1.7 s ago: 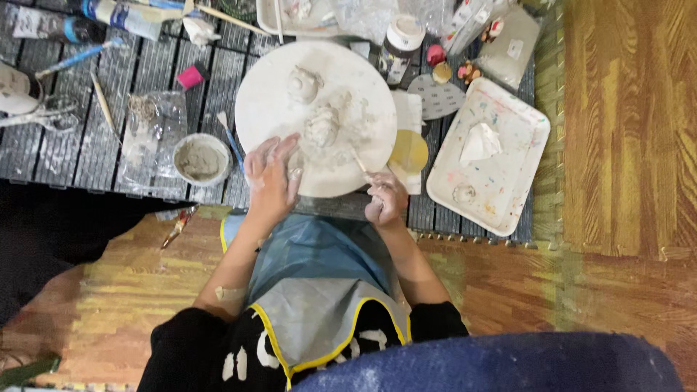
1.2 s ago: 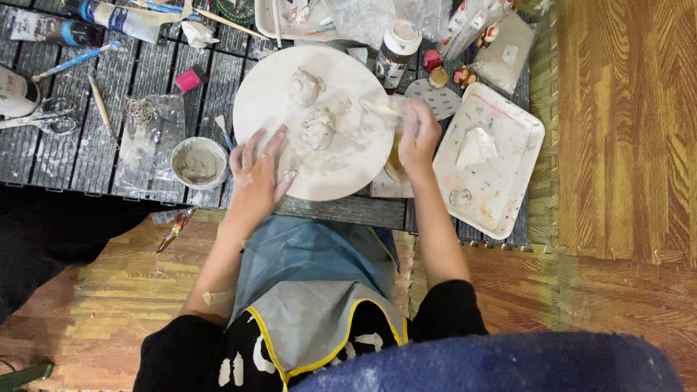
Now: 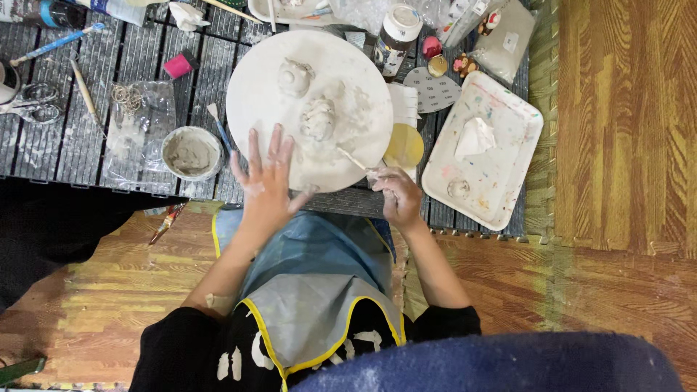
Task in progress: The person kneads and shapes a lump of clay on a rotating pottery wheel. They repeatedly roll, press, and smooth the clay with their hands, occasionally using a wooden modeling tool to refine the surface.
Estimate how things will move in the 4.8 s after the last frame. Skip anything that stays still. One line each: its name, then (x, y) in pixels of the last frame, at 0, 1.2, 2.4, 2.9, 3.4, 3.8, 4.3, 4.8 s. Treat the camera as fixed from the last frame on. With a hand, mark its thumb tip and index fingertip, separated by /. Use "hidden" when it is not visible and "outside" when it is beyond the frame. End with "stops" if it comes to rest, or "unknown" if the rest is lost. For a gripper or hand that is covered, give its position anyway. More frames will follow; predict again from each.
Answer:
lump of grey clay: (317, 118) (314, 122) (314, 124) (315, 122) (313, 125) (305, 120) (308, 121) (319, 133)
flat wooden modeling tool: (357, 162) (335, 131) (346, 122) (356, 123) (342, 114) stops
left hand: (315, 186)/(286, 138) (322, 157)/(305, 100) (319, 145)/(306, 98) (315, 145)/(309, 105) (278, 121)/(272, 93) (256, 116)/(257, 92) stops
right hand: (386, 179)/(379, 183) (372, 134)/(385, 113) (384, 139)/(403, 122) (395, 144)/(412, 127) (360, 140)/(359, 116) (287, 127)/(295, 105) (289, 124)/(296, 114) (321, 121)/(322, 89)

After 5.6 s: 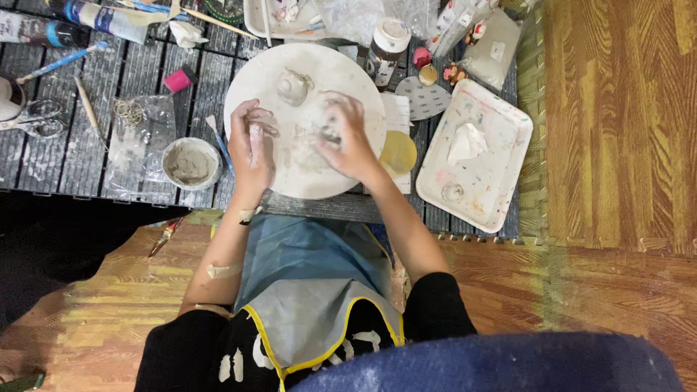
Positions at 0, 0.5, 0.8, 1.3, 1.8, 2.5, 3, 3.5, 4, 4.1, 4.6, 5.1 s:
lump of grey clay: (329, 133) (328, 143) (324, 139) (351, 136) (285, 137) (298, 154) (309, 152) (313, 162) (325, 158) (321, 162) (308, 165) (316, 165)
left hand: (260, 123)/(256, 101) (263, 120)/(258, 99) (264, 120)/(258, 98) (264, 123)/(263, 102) (306, 155)/(288, 114) (310, 182)/(298, 117) (290, 144)/(284, 135) (285, 133)/(280, 117) (282, 134)/(277, 118) (282, 134)/(277, 117) (276, 135)/(263, 110) (339, 184)/(326, 158)
right hand: (312, 140)/(327, 124) (319, 150)/(329, 134) (314, 139)/(327, 137) (338, 138)/(343, 121) (323, 141)/(325, 118) (297, 169)/(301, 138) (315, 161)/(315, 138) (299, 168)/(307, 149) (320, 169)/(311, 151) (314, 168)/(308, 151) (296, 163)/(298, 152) (401, 132)/(380, 100)

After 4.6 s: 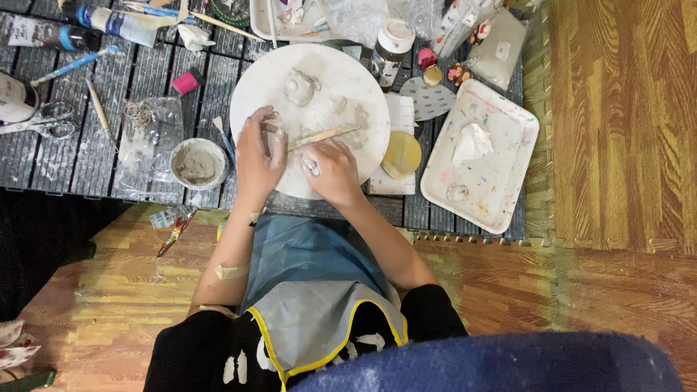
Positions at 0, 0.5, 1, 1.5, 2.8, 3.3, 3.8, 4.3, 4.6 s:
lump of grey clay: (313, 164) (321, 165) (324, 162) (303, 160) (302, 148) (301, 158) (323, 161) (317, 165) (328, 169)
left hand: (281, 134)/(269, 110) (344, 184)/(330, 158) (340, 181)/(322, 137) (323, 153)/(318, 141) (269, 172)/(252, 144) (269, 174)/(253, 145) (269, 173)/(266, 153) (290, 168)/(277, 137) (338, 186)/(338, 151)
right hand: (301, 163)/(303, 152) (406, 132)/(385, 100) (407, 135)/(386, 102) (402, 144)/(375, 95) (289, 161)/(296, 127) (286, 176)/(291, 137) (312, 162)/(314, 148) (325, 175)/(341, 116) (347, 153)/(348, 134)

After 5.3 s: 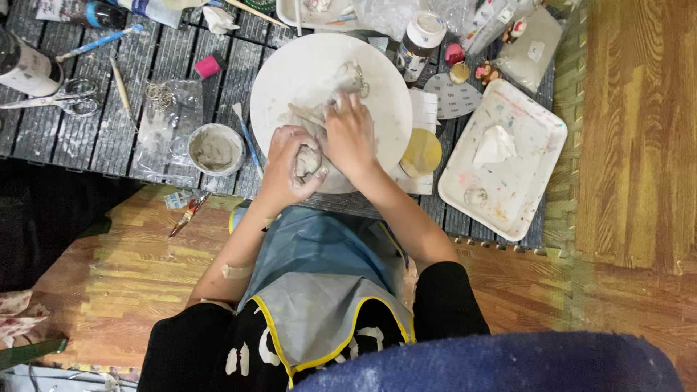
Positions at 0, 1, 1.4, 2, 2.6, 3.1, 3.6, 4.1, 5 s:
lump of grey clay: (307, 162) (335, 168) (329, 167) (356, 133) (314, 124) (333, 144) (335, 145) (331, 144) (329, 151)
flat wooden modeling tool: (313, 117) (339, 52) stops
left hand: (323, 171)/(313, 146) (351, 168)/(343, 155) (338, 193)/(332, 140) (301, 109)/(282, 68) (316, 154)/(290, 117) (330, 167)/(322, 125) (330, 166)/(326, 128) (324, 149)/(320, 128) (326, 174)/(325, 126)
right hand: (329, 123)/(328, 108) (350, 138)/(350, 125) (324, 149)/(328, 126) (342, 127)/(355, 127) (329, 147)/(324, 121) (343, 164)/(362, 115) (345, 157)/(343, 128) (346, 142)/(341, 128) (321, 160)/(331, 121)

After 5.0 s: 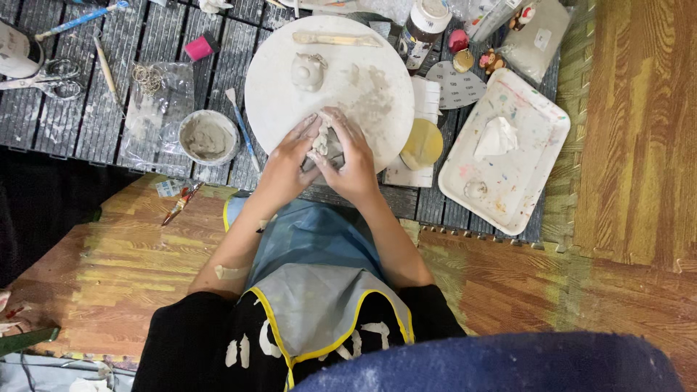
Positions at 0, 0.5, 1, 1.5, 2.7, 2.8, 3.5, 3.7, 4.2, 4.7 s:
lump of grey clay: (325, 142) (329, 147) (331, 150) (333, 151) (331, 144) (328, 142) (315, 141) (316, 137) (327, 142) (292, 120)
left hand: (321, 166)/(321, 116) (329, 171)/(322, 111) (330, 169)/(330, 139) (330, 169)/(324, 135) (330, 165)/(322, 126) (329, 163)/(308, 111) (273, 159)/(258, 99) (281, 139)/(273, 93) (339, 167)/(336, 124) (305, 145)/(277, 99)
right hand: (316, 152)/(326, 110) (340, 146)/(342, 130) (343, 150)/(343, 134) (341, 158)/(338, 134) (345, 141)/(345, 125) (346, 147)/(348, 121) (300, 144)/(306, 132) (304, 136)/(309, 132) (359, 140)/(366, 118) (342, 155)/(333, 139)

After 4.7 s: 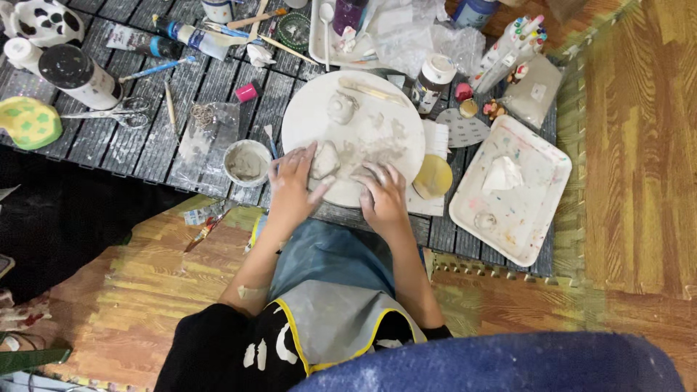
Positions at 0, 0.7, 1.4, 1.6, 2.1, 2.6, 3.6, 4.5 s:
lump of grey clay: (325, 160) (337, 164) (336, 170) (333, 164) (355, 172) (351, 161) (377, 147) (382, 151)
left hand: (333, 181)/(314, 142) (338, 187)/(322, 151) (344, 188)/(341, 150) (349, 177)/(336, 145) (375, 182)/(361, 157) (364, 173)/(354, 145) (373, 177)/(364, 132) (370, 173)/(375, 138)
right hand: (363, 193)/(356, 178) (387, 180)/(399, 157) (376, 170)/(393, 147) (378, 173)/(390, 155) (374, 173)/(384, 163) (363, 183)/(353, 163) (384, 150)/(382, 129) (398, 151)/(390, 137)

